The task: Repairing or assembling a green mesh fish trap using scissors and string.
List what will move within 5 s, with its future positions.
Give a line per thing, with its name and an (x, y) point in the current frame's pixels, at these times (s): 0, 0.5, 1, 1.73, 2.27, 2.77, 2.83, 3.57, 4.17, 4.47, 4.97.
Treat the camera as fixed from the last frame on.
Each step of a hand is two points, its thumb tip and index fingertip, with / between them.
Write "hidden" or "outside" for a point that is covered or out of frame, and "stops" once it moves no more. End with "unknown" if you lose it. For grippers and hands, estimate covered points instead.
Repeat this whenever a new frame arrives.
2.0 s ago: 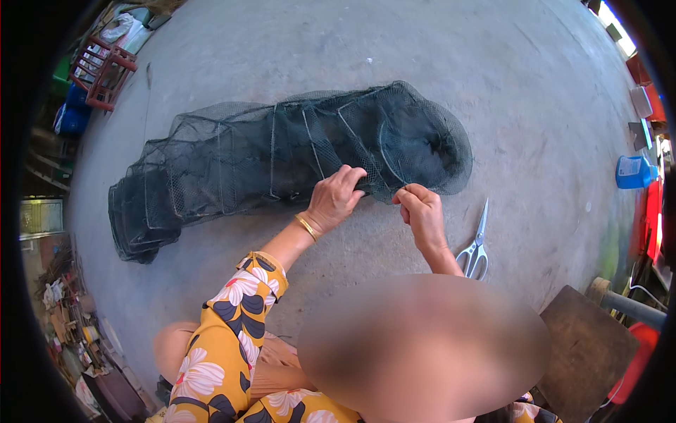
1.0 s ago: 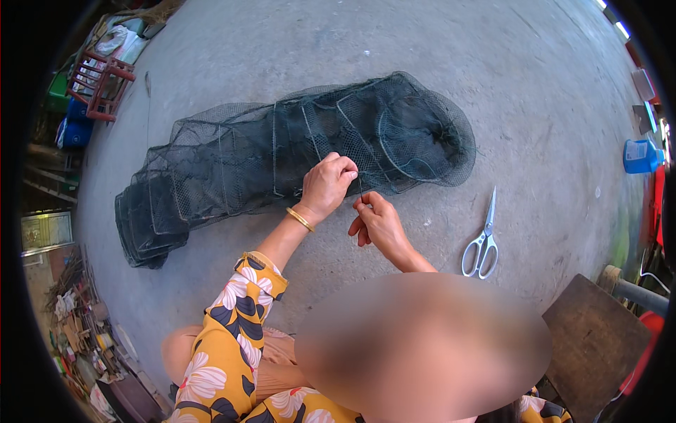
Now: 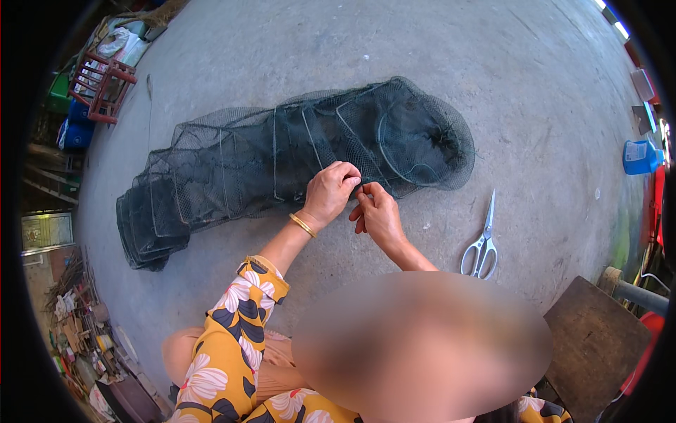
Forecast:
green mesh fish trap: (296, 154) (295, 154) (290, 154) (280, 156) (277, 159) (278, 159) (281, 157) (289, 152) stops
thin green string: (360, 187) (363, 191) (369, 172) (458, 212) hidden hidden hidden (364, 196) (367, 190) (379, 197) (358, 206)
right hand: (359, 193)/(356, 196) (361, 195)/(357, 204) (378, 168)/(369, 155) (483, 202)/(478, 206) (574, 315)/(578, 321) (509, 271)/(505, 260) (474, 245)/(466, 235) (378, 193)/(366, 196) (374, 203)/(364, 204) (390, 208)/(387, 202) (363, 206)/(354, 212)

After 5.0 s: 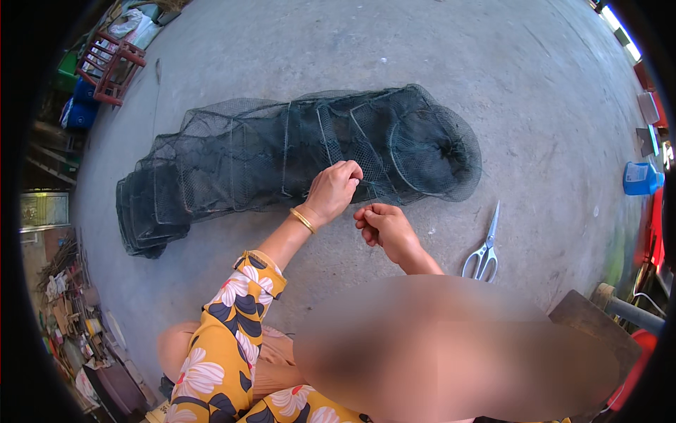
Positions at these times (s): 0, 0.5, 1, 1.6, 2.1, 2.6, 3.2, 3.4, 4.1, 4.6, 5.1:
green mesh fish trap: (298, 151) (299, 151) (298, 149) (295, 150) (291, 151) (293, 151) (284, 153) (290, 152) (294, 150) (285, 149) (275, 153)
thin green string: (361, 209) (359, 202) (364, 200) (380, 176) (423, 145) (388, 194) (485, 193) (452, 191) (377, 187) (369, 187) (384, 195)
left hand: (354, 179)/(355, 175) (357, 180)/(357, 178) (362, 182)/(362, 179) (369, 182)/(369, 179) (366, 180)/(365, 179) (364, 179)/(363, 178) (355, 177)/(354, 176) (357, 177)/(357, 176) (365, 179)/(365, 177) (365, 189)/(369, 184) (371, 186)/(368, 185)
right hand: (366, 209)/(357, 215) (364, 203)/(353, 210) (361, 204)/(353, 213) (384, 177)/(388, 175) (441, 137)/(432, 135) (417, 216)/(401, 191) (547, 217)/(518, 193) (651, 289)/(643, 276) (396, 181)/(384, 190) (373, 195)/(365, 194) (410, 206)/(404, 199)

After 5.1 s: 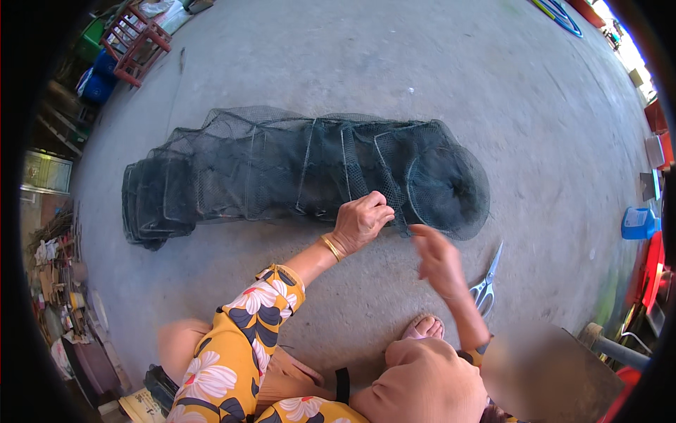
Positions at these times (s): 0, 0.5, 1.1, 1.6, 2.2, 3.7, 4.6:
green mesh fish trap: (306, 169) (320, 169) (323, 170) (327, 171) (324, 170) (353, 195) (325, 194)
thin green string: (404, 225) (406, 229) (386, 229) (382, 218) (380, 216) (465, 278) (395, 210)
left hand: (393, 216)/(390, 214) (386, 189)/(388, 196) (385, 187)/(386, 194) (386, 190)/(386, 194) (383, 186)/(382, 196) (464, 262)/(508, 218) (381, 205)/(385, 204)
right hand: (427, 239)/(422, 231) (485, 302)/(481, 302) (386, 228)/(377, 231) (379, 221)/(373, 227) (381, 220)/(377, 220) (472, 281)/(471, 253) (449, 329)/(452, 320)

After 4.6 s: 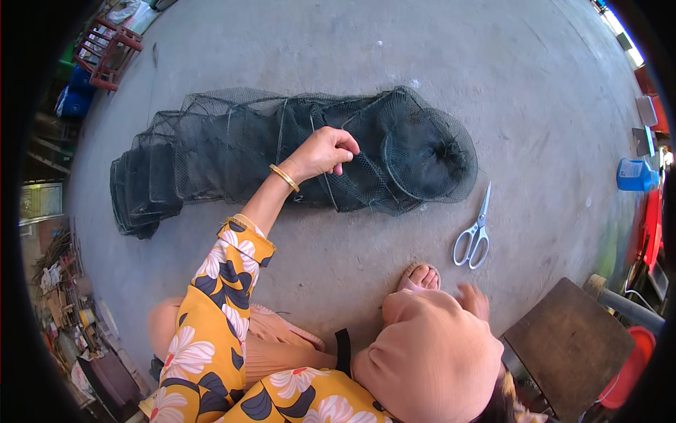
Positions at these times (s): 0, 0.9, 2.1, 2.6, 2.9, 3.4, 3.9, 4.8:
green mesh fish trap: (290, 148) (277, 151) (310, 168) stops
silver scissors: (480, 226) (480, 226) (459, 242) (395, 258) (391, 251) (389, 247) (394, 254) (497, 243)
thin green string: (367, 161) (375, 196) (352, 218) (351, 219) (345, 215) (342, 213) (342, 219) hidden
left hand: (349, 154)/(354, 153) (371, 198)/(367, 195) (337, 237)/(341, 237) (333, 241)/(339, 239) (335, 240)/(337, 239) (331, 239)/(334, 237) (329, 239)/(334, 237) (363, 237)/(367, 232)
right hand: (441, 282)/(443, 272) (407, 174)/(403, 194) (459, 267)/(459, 239) (411, 267)/(396, 261) (400, 256)/(388, 257) (401, 252)/(388, 252) (403, 264)/(394, 261) (399, 261)/(389, 255)

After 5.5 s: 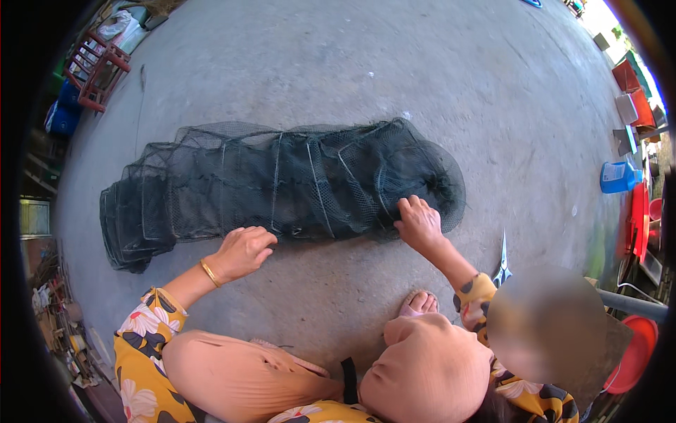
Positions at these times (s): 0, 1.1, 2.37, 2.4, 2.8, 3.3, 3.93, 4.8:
green mesh fish trap: (285, 185) (283, 179) (225, 186) (224, 186) (198, 212) (170, 226) (132, 234) (147, 235)
left hand: (268, 251)/(270, 243) (322, 220)/(318, 211) (308, 195)/(303, 188) (315, 195)/(312, 187) (372, 226)/(362, 215) (195, 222)/(183, 211) (181, 225)/(182, 218) (157, 203)/(158, 200)
right hand: (401, 220)/(406, 213) (382, 192)/(385, 187) (403, 139)/(402, 150) (391, 145)/(393, 158) (345, 174)/(365, 179) (263, 183)/(269, 177) (191, 187)/(201, 188) (163, 211)/(174, 196)

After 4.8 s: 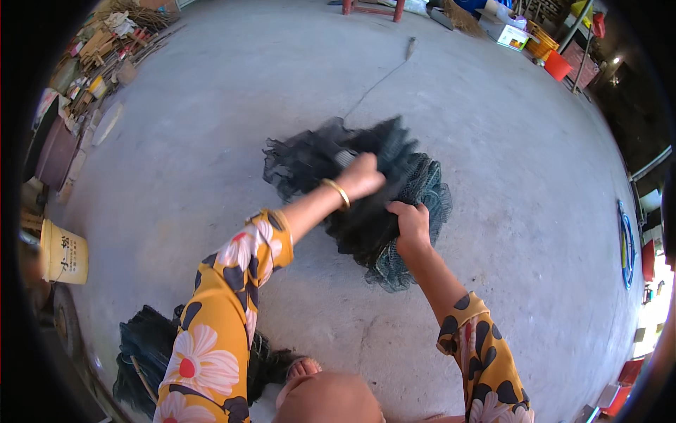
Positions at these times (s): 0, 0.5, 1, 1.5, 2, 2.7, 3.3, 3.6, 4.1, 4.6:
green mesh fish trap: (370, 201) (465, 298) (481, 317) (485, 325) (481, 356) (492, 274) (498, 281) (486, 257) (449, 275) (414, 291)
left hand: (382, 176)/(377, 170) (474, 312)/(474, 294) (489, 335)/(482, 317) (454, 356)/(476, 345) (449, 375)/(461, 376) (473, 264)/(486, 223) (460, 237)/(475, 186) (463, 229)/(470, 206) (429, 197)/(436, 200) (412, 246)/(415, 237)
right hand: (398, 204)/(407, 201) (473, 331)/(477, 318) (461, 347)/(467, 331) (540, 364)/(541, 357) (494, 300)/(482, 287) (505, 303)/(498, 305) (561, 264)/(550, 237) (516, 274)/(497, 261) (449, 342)/(441, 337) (451, 349)/(449, 348)

